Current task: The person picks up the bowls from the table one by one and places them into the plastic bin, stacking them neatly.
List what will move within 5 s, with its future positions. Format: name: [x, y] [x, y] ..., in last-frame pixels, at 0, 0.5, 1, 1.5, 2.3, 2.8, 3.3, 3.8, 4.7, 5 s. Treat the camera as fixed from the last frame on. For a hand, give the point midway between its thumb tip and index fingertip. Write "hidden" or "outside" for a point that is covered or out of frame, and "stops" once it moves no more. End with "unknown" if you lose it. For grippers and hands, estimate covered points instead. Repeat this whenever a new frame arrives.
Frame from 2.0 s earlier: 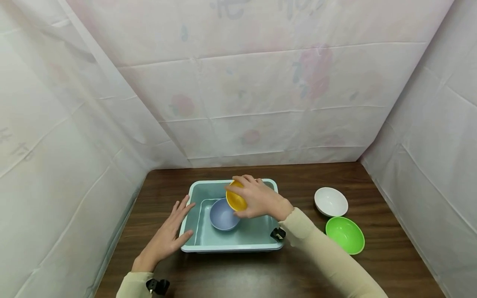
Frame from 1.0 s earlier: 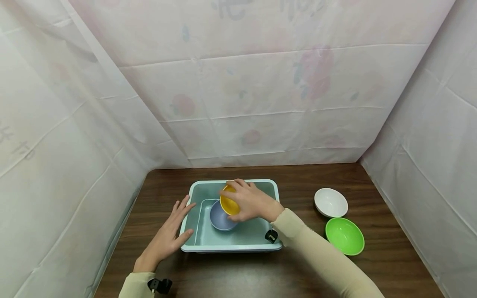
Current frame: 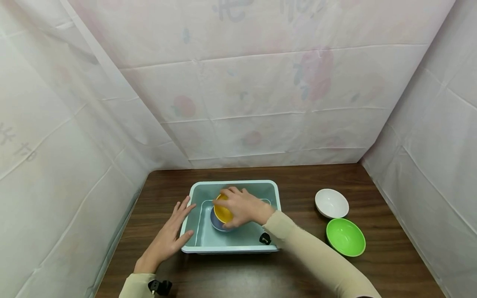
right hand: [210, 216] [207, 221] [207, 223] [206, 223] [206, 223] [206, 225] [207, 226] [206, 226] [208, 219] [210, 216]

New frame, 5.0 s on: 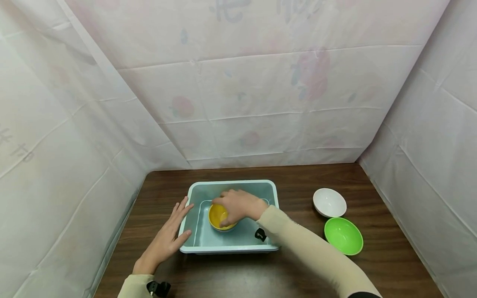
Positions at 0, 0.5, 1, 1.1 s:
right hand: [208, 216] [213, 208] [226, 198] [230, 196]

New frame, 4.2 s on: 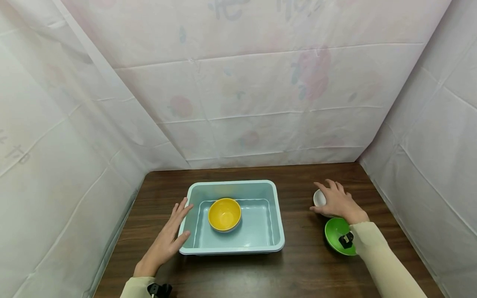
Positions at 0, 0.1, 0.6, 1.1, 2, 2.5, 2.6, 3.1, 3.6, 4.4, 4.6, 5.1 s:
white bowl: [329, 203] [329, 203] [329, 203] [330, 202] [330, 203] [329, 202] [329, 201] [324, 196] [318, 191] [310, 184] [308, 183] [300, 178]
right hand: [307, 195] [308, 197] [309, 199] [310, 201] [311, 200] [310, 199] [310, 198] [306, 194] [300, 190] [292, 184] [290, 183] [282, 180]

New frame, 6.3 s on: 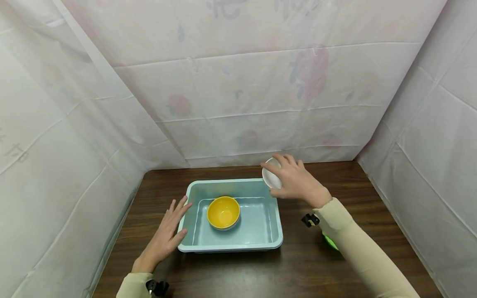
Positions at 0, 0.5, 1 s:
white bowl: [278, 175] [261, 182] [249, 187]
right hand: [260, 178] [243, 187] [231, 193]

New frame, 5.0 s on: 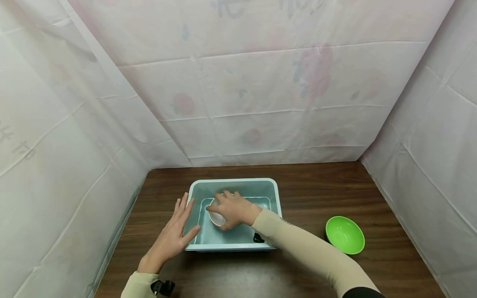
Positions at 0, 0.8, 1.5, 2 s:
right hand: [206, 220] [206, 219] [207, 206] [227, 187]

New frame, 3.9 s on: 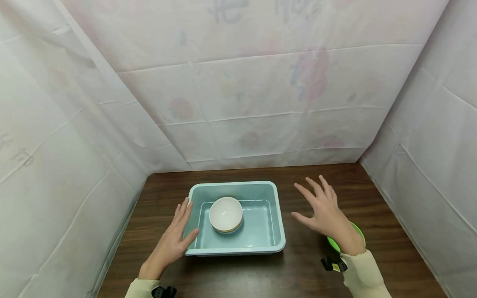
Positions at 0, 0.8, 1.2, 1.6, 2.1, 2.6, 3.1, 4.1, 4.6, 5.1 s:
right hand: [289, 200] [313, 221] [319, 221] [322, 225] [322, 229] [322, 231] stops

